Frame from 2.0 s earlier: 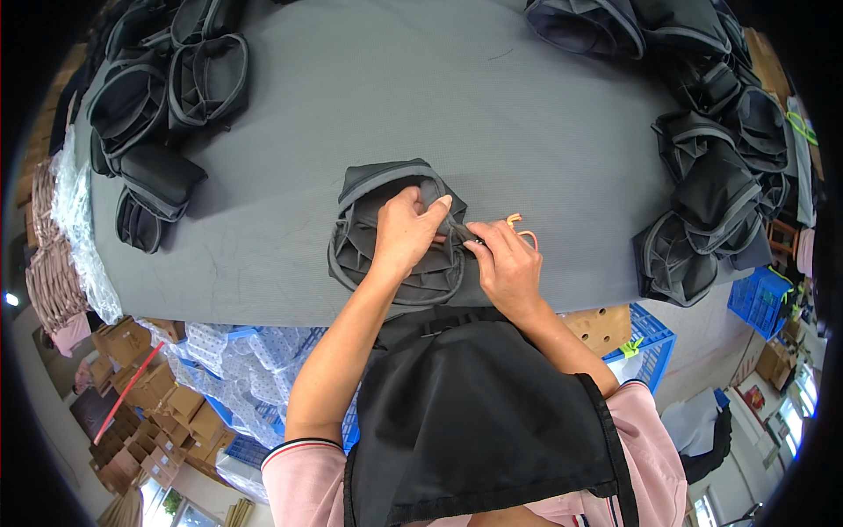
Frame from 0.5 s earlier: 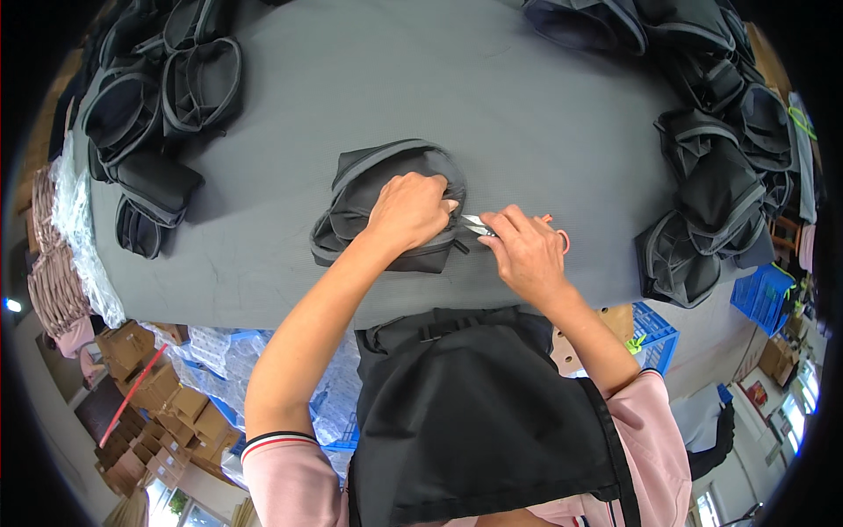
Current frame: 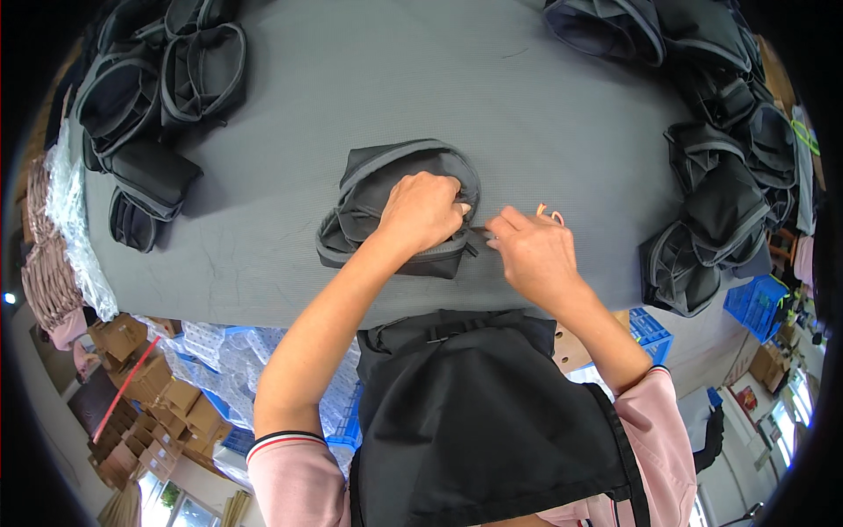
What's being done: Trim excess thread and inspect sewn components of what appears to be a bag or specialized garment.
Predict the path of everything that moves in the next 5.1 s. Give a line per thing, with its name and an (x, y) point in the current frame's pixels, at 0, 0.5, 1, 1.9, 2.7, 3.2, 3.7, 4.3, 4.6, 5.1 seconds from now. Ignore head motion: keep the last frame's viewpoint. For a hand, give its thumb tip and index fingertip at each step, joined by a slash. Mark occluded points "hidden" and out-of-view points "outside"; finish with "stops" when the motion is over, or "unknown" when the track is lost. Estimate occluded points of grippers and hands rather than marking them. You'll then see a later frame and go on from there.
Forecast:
black thread snips with orange cord: (490, 233) (499, 208) (481, 197) (508, 222) (513, 229) (508, 281) (514, 291) (533, 269) (578, 260) (669, 35)
black zip pouch with gray trim: (398, 208) (396, 213) (402, 217) (438, 245) (435, 259) (439, 264) (444, 268) (415, 265) hidden hidden
left hand: (461, 211)/(445, 206) (454, 215)/(445, 210) (464, 221)/(446, 214) (500, 254)/(478, 233) (487, 270)/(483, 241) (458, 236)/(464, 221) (451, 229)/(462, 222) (347, 192)/(367, 196) unknown
right hand: (496, 242)/(494, 226) (472, 224)/(477, 218) (467, 196)/(481, 190) (516, 235)/(521, 214) (528, 238)/(521, 220) (505, 289)/(511, 267) (505, 294)/(513, 278) (523, 285)/(528, 264) (553, 257)/(549, 251) (646, 47)/(664, 24)

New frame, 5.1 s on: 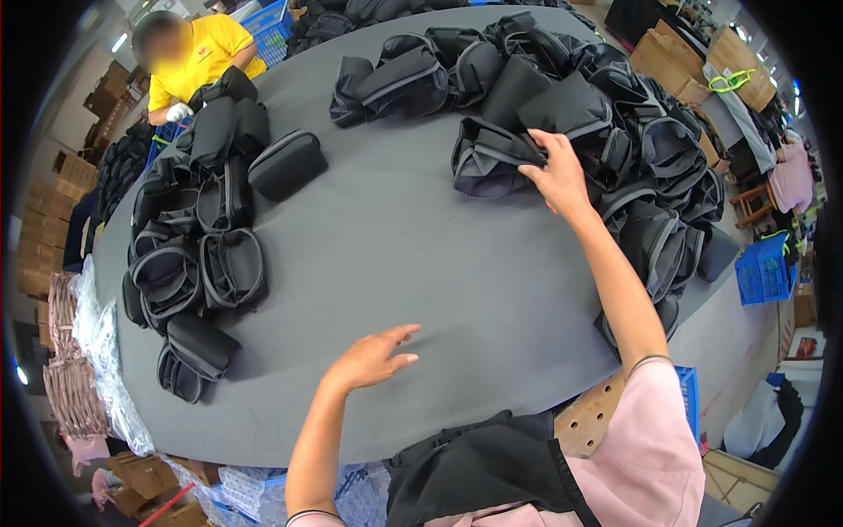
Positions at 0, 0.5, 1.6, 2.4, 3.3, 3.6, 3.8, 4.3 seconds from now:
black thread snips with orange cord: (537, 148) (514, 240) (480, 348) (477, 358) (478, 356) (477, 371) stops
black zip pouch with gray trim: (495, 158) (459, 273) (401, 349) (401, 354) (401, 352) (407, 350) stops
left hand: (411, 357)/(410, 328) (471, 334)/(461, 299) (440, 353)/(433, 354) (444, 359)/(434, 360) (443, 353)/(434, 357) (449, 350)/(440, 353) stops
right hand: (525, 170)/(531, 140) (508, 239)/(512, 229) (460, 360)/(461, 362) (478, 366)/(481, 355) (476, 362)/(478, 351) (473, 377)/(476, 364) stops

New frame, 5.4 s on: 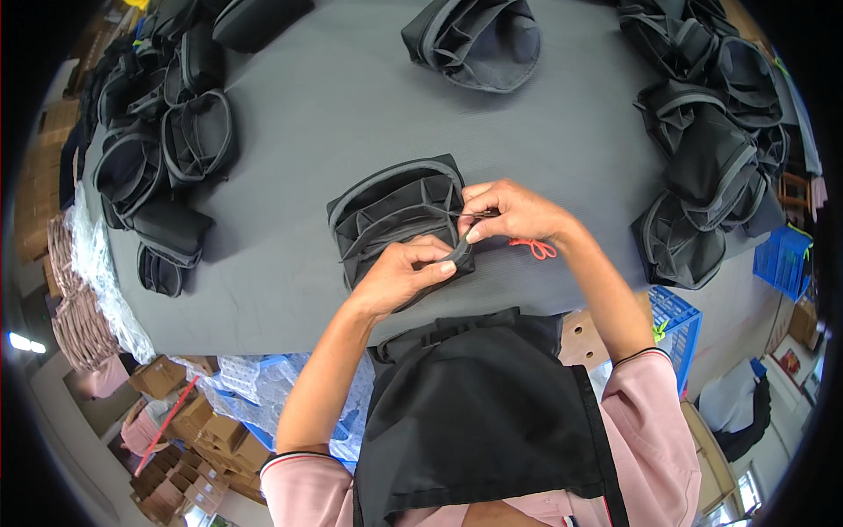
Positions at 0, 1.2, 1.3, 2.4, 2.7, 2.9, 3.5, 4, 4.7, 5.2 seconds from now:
black thread snips with orange cord: (479, 213) (493, 248) (496, 250) (470, 275) (419, 169) (499, 167) (513, 219) (490, 239) (473, 208) (471, 190)
black zip pouch with gray trim: (399, 227) (411, 250) (412, 251) (396, 238) (389, 230) (388, 228) (391, 226) (392, 228) (385, 224) (396, 242)
left hand: (459, 271)/(459, 269) (480, 256)/(462, 266) (480, 261)/(464, 268) (387, 208)/(403, 203) (448, 246)/(430, 216) (445, 226)/(430, 205) (465, 205)/(438, 205) (463, 203)/(442, 206) (457, 244)/(427, 222) (431, 219)/(424, 218)
right hand: (473, 247)/(468, 238) (495, 252)/(484, 236) (499, 252)/(488, 237) (452, 276)/(466, 233) (410, 189)/(406, 166) (465, 182)/(457, 171) (489, 232)/(486, 213) (487, 248)/(489, 227) (454, 216)/(464, 213) (450, 206)/(455, 203)

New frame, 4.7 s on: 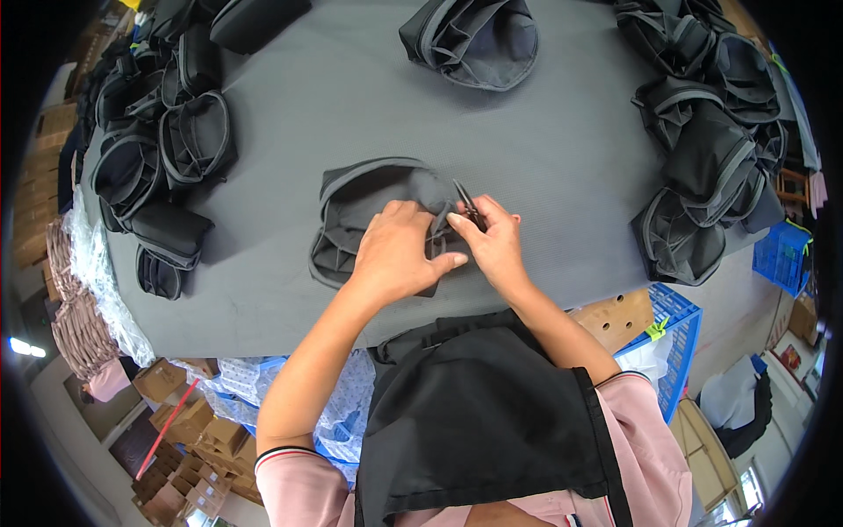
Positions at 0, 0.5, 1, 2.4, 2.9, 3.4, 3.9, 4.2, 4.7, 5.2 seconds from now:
black thread snips with orange cord: (470, 208) (467, 190) (482, 214) (474, 186) (521, 214) (496, 250) (494, 264) (498, 256) (507, 293) (505, 295)
black zip pouch with gray trim: (382, 227) (395, 245) (415, 255) (433, 223) (418, 237) (429, 272) (438, 292) (440, 282) (450, 273) (456, 275)
left hand: (455, 244)/(424, 223) (428, 221)/(421, 220) (431, 217)/(429, 221) (495, 257)/(465, 232) (471, 251)/(451, 220) (478, 286)/(457, 263) (476, 325)/(475, 293) (470, 288)/(465, 268) (447, 239)/(454, 252) (452, 238)/(438, 272)
right hand: (451, 217)/(461, 213) (447, 207)/(452, 203) (463, 226)/(462, 219) (462, 204)/(470, 187) (494, 211)/(501, 198) (499, 263)/(495, 239) (505, 272)/(492, 253) (504, 269)/(496, 249) (509, 301)/(509, 280) (511, 302)/(509, 285)

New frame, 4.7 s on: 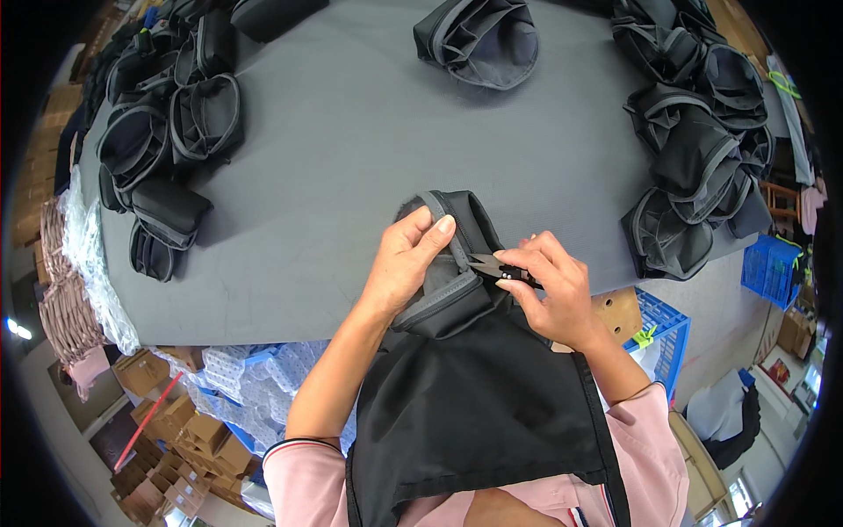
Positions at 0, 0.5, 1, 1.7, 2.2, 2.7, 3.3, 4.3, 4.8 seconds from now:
black thread snips with orange cord: (504, 270) (503, 272) (501, 280) (545, 163) (547, 62) (480, 189) (500, 189) (503, 238) (522, 245)
black zip pouch with gray trim: (445, 263) (451, 265) (460, 268) (149, 64) (190, 46) stops
black zip pouch with gray trim: (478, 41) (478, 41) (478, 41) (478, 41) (483, 38) (404, 134) (402, 208) (410, 223) (407, 227)
left hand: (449, 216)/(455, 231) (454, 214)/(439, 248) (447, 213)/(432, 246) (139, 108)/(111, 89) (441, 118)/(456, 71) (462, 165)/(440, 162) (475, 245)/(442, 236) (476, 250)/(452, 248) (472, 254)/(448, 251)
right hand: (506, 280)/(507, 256) (508, 280)/(507, 261) (507, 282)/(505, 266) (520, 150)/(513, 161) (528, 44)/(537, 56) (453, 186)/(465, 191) (466, 204)/(471, 211) (507, 250)/(512, 230) (512, 249)/(519, 232)

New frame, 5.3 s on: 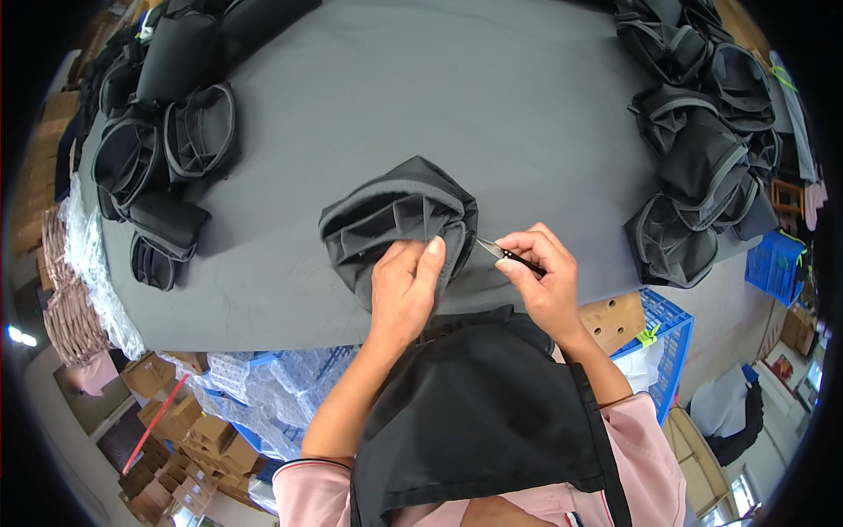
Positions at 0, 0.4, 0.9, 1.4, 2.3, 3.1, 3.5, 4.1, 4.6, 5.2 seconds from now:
black thread snips with orange cord: (508, 256) (500, 272) (483, 286) (460, 240) (478, 275) (471, 300) (478, 284) (445, 231) (485, 248) (479, 222)
black zip pouch with gray trim: (399, 229) (398, 237) (400, 235) (378, 225) (408, 285) (418, 288) (409, 282) (388, 295) (401, 275) (417, 243)
left hand: (444, 245)/(430, 260) (446, 242)/(431, 260) (446, 242)/(433, 250) (425, 265)/(375, 232) (421, 316)/(410, 276) (424, 327)/(427, 296) (434, 337)/(419, 292) (442, 298)/(446, 277) (446, 270)/(449, 247) (409, 199)/(410, 186)
right hand: (500, 261)/(502, 247) (496, 280)/(500, 261) (485, 290)/(489, 275) (439, 244)/(447, 238) (464, 283)/(472, 259) (467, 311)/(467, 289) (461, 302)/(461, 271) (428, 235)/(415, 242) (477, 259)/(480, 234) (456, 234)/(468, 216)

